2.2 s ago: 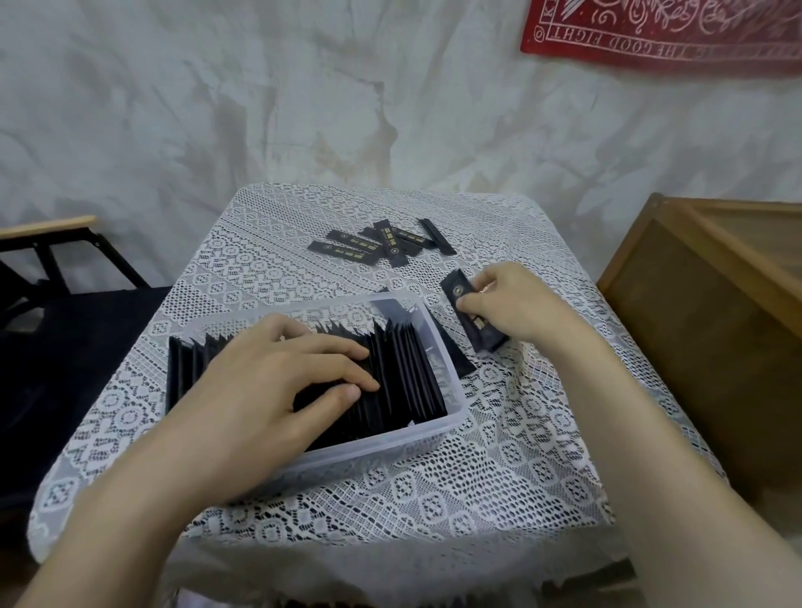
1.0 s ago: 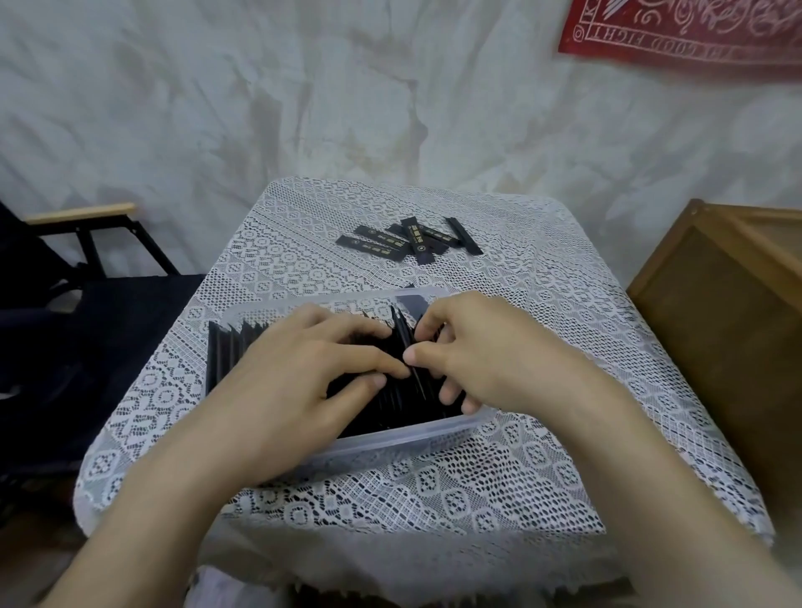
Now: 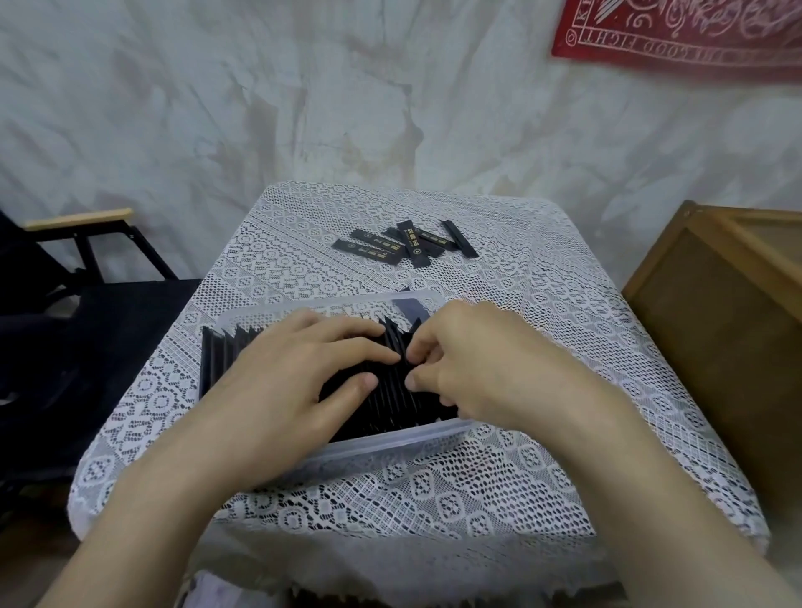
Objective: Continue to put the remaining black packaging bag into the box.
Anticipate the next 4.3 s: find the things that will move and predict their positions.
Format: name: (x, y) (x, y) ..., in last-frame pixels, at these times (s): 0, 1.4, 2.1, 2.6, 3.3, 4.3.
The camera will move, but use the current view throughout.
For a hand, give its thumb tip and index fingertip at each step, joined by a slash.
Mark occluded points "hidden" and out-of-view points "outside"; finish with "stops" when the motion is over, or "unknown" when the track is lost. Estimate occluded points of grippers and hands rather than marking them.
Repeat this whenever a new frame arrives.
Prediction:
bunch of black sachets: (445, 322) (445, 322) (439, 303) (420, 305) (425, 300) (421, 318)
left hand: (378, 375)/(403, 354) (391, 370)/(417, 359) stops
right hand: (404, 377)/(407, 365) (449, 327)/(433, 339) (425, 318)/(452, 323) (416, 324)/(432, 323) (422, 325)/(424, 321) (424, 319)/(427, 327)

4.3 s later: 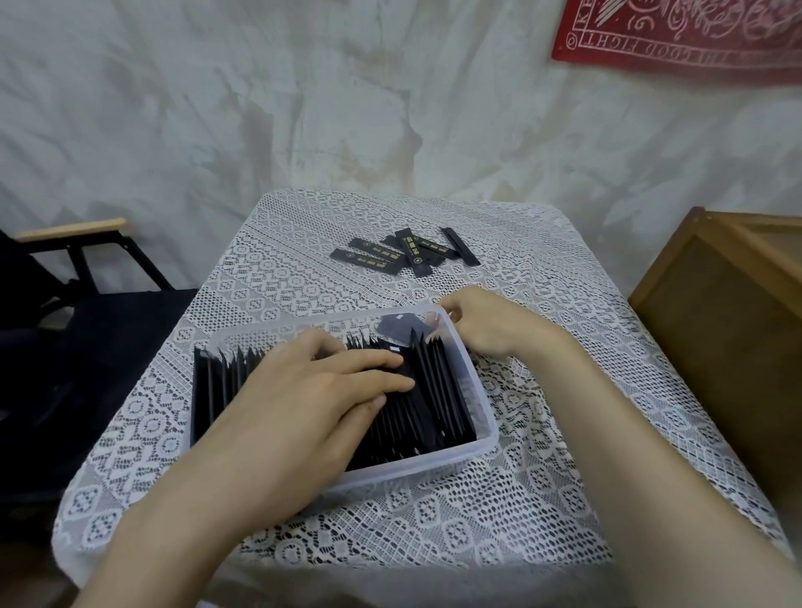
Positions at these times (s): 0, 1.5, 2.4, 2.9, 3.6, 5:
bunch of black sachets: (424, 333) (405, 238) (428, 259) (483, 353) (479, 340) (487, 361)
right hand: (426, 331)/(429, 339) (397, 240)/(403, 244) (425, 273)/(425, 275) (474, 339)/(481, 341) (468, 339)/(477, 351) (462, 366)/(476, 360)

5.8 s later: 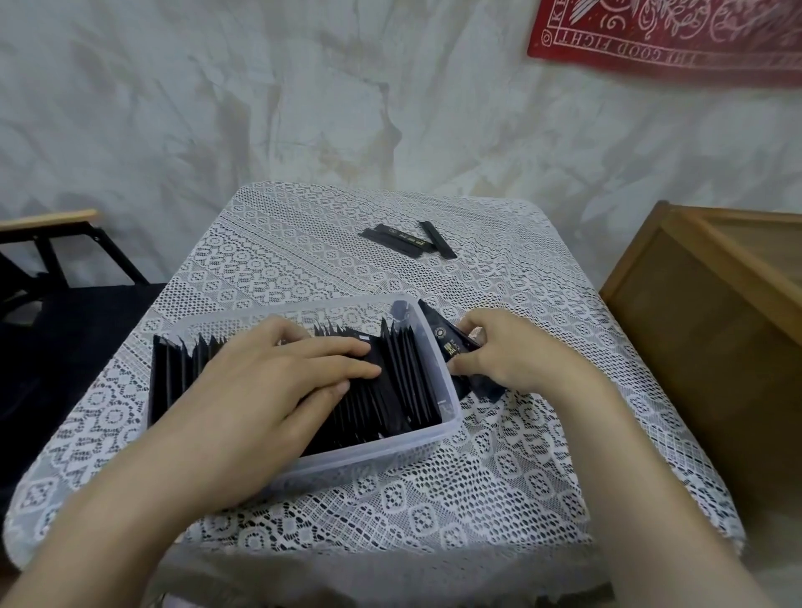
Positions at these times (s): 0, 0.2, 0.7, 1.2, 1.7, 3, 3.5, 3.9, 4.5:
bunch of black sachets: (461, 351) (461, 352) (454, 345) (448, 379) (391, 341) (391, 358) (392, 359) (389, 362) (386, 368)
left hand: (354, 383)/(391, 368) (352, 383)/(393, 368) (352, 382)/(390, 368) (352, 382)/(390, 367) (350, 380)/(385, 366) (349, 375)/(375, 325) (352, 377)/(382, 355) stops
right hand: (440, 364)/(452, 349) (442, 344)/(450, 334) (437, 344)/(449, 343) (421, 369)/(430, 363) (368, 339)/(388, 323) (392, 339)/(395, 353) (381, 371)/(398, 354) (369, 394)/(400, 366) (384, 394)/(387, 362)

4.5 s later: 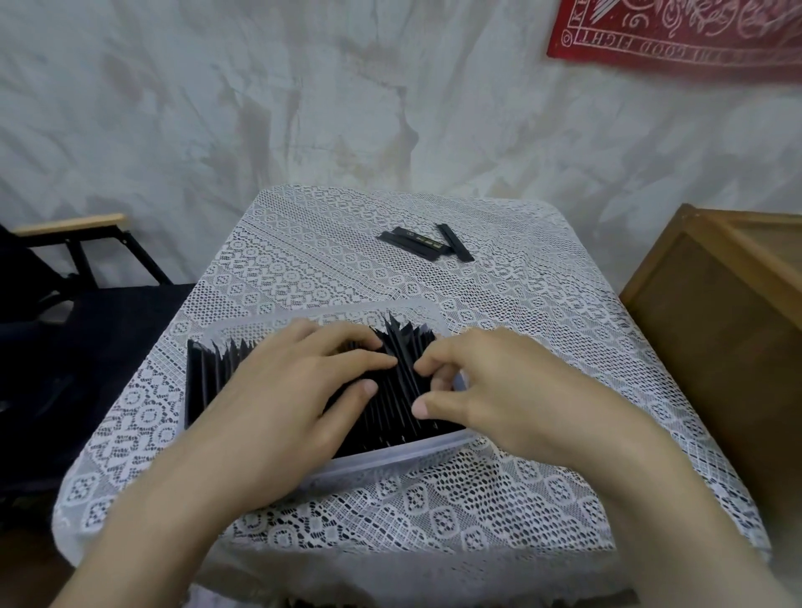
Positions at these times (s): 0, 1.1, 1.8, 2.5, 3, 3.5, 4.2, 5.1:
bunch of black sachets: hidden (472, 382) (474, 338) (451, 237) (447, 223) (415, 247) (419, 205) (405, 234)
left hand: (377, 380)/(402, 357) (392, 385)/(424, 371) (384, 377)/(426, 381) unknown
right hand: (406, 399)/(409, 367) (483, 321)/(469, 333) (460, 338)/(471, 345) (441, 236)/(448, 235) (433, 225)/(443, 228) (397, 255)/(412, 246) (412, 218)/(421, 220) (399, 236)/(405, 236)

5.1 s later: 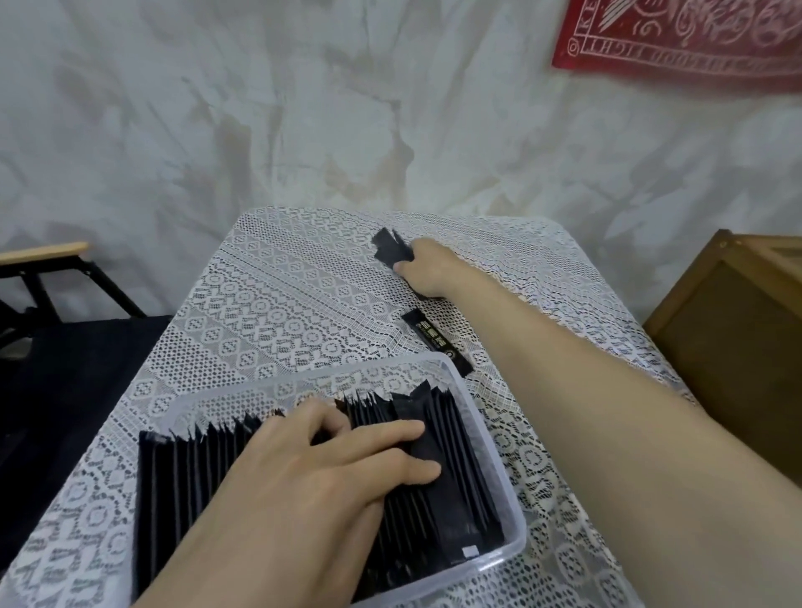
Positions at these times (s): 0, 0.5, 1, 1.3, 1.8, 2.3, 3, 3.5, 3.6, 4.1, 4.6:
bunch of black sachets: (405, 262) (404, 267) (444, 336) (445, 345) (486, 373) (478, 457) (498, 463) (481, 425) (475, 410) (482, 434) (463, 453)
black sachet with gold lettering: (437, 342) (437, 342) (437, 342) (468, 380) (517, 417) (511, 505) (520, 505) (497, 450) (490, 434) hidden hidden
right hand: (398, 265)/(404, 264) (401, 272)/(404, 269) (431, 343)/(446, 332) (437, 349)/(455, 346) (451, 358)/(480, 376) (432, 425)/(492, 449) (458, 432)/(512, 454) (439, 369)/(483, 407) (434, 355)/(471, 391) (458, 417)/(483, 436) (449, 427)/(470, 429)

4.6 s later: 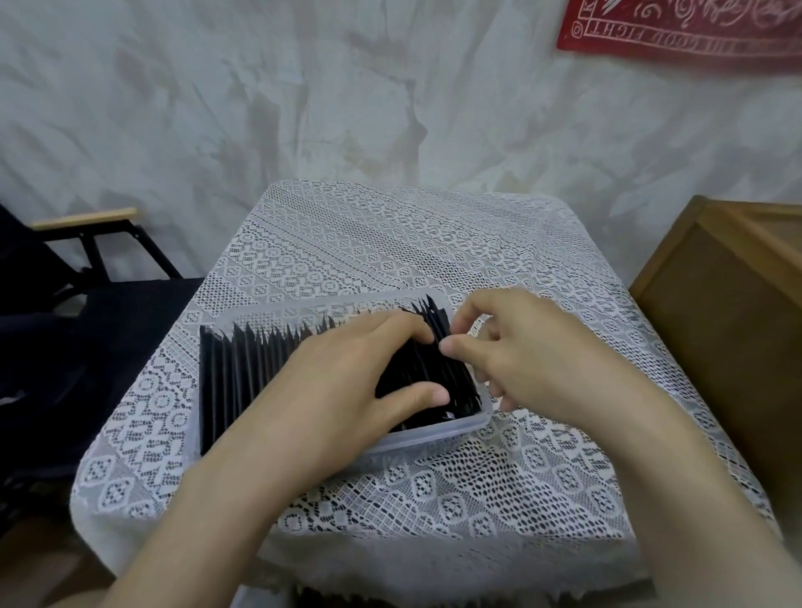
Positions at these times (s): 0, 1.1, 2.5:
clear plastic box: (341, 381) (341, 381) (402, 351)
left hand: (455, 392)/(442, 331) (412, 349)/(408, 307) (351, 385)/(307, 288)
right hand: (435, 335)/(453, 339) (446, 330)/(466, 343) (450, 413)/(496, 295)

